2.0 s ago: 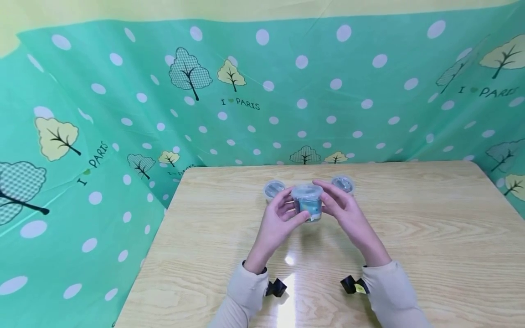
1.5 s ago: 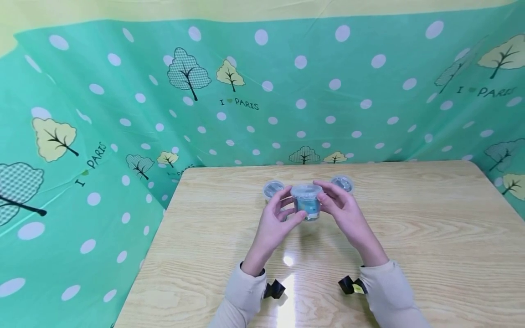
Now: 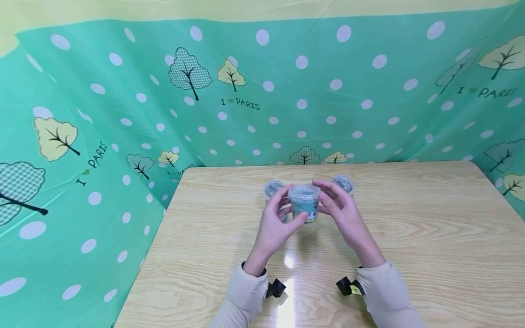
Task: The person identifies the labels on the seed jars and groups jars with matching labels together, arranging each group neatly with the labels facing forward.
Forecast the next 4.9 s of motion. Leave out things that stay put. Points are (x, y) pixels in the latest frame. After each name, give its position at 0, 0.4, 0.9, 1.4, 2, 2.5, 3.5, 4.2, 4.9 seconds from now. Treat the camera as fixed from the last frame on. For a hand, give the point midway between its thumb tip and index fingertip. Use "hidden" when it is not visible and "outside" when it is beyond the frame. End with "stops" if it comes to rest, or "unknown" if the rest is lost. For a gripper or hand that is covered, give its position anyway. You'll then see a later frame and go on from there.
clear seed jar with teal label: (304, 202) (307, 202) (306, 203) (305, 201) (308, 199) (308, 201) (313, 210) (315, 213) (315, 218)
left hand: (298, 200) (296, 197) (296, 194) (292, 193) (294, 195) (295, 198) (302, 207) (306, 210) (306, 216)
right hand: (315, 188) (313, 190) (311, 192) (311, 190) (314, 193) (314, 194) (317, 205) (317, 210) (316, 217)

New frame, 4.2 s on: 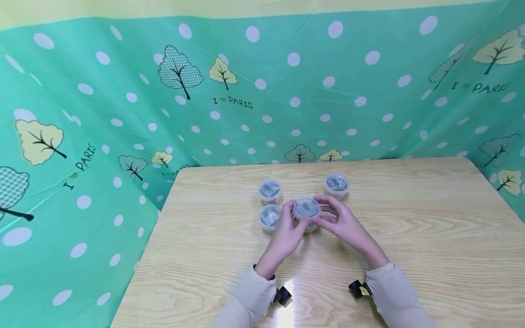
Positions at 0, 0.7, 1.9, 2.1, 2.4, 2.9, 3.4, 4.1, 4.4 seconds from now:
left hand: (300, 209) (301, 216) (303, 210) (304, 206) (305, 200) (313, 190) (318, 185) (322, 180) (324, 179)
right hand: (311, 209) (311, 216) (312, 214) (315, 209) (328, 198) (346, 189) stops

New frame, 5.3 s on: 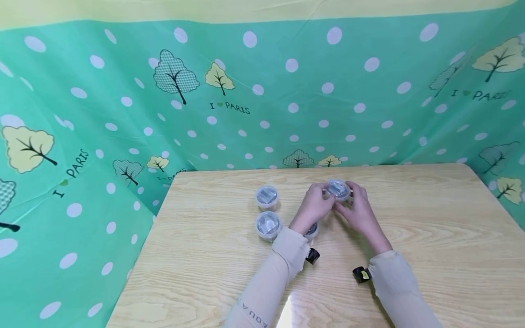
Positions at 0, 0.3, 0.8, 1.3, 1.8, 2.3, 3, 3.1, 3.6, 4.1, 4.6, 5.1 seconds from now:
clear seed jar with orange label: (337, 193) (338, 193) (340, 192) (337, 191) (331, 195) (324, 201) (315, 209) (313, 209) (308, 208) (306, 209) stops
left hand: (329, 191) (329, 191) (329, 188) (323, 184) (322, 189) (315, 197) (307, 205) (307, 206) (300, 203) (298, 205) (299, 205) (293, 203)
right hand: (341, 193) (341, 193) (345, 190) (341, 190) (336, 191) (331, 195) (322, 199) (321, 199) (321, 197) (316, 200) (313, 200) (308, 200)

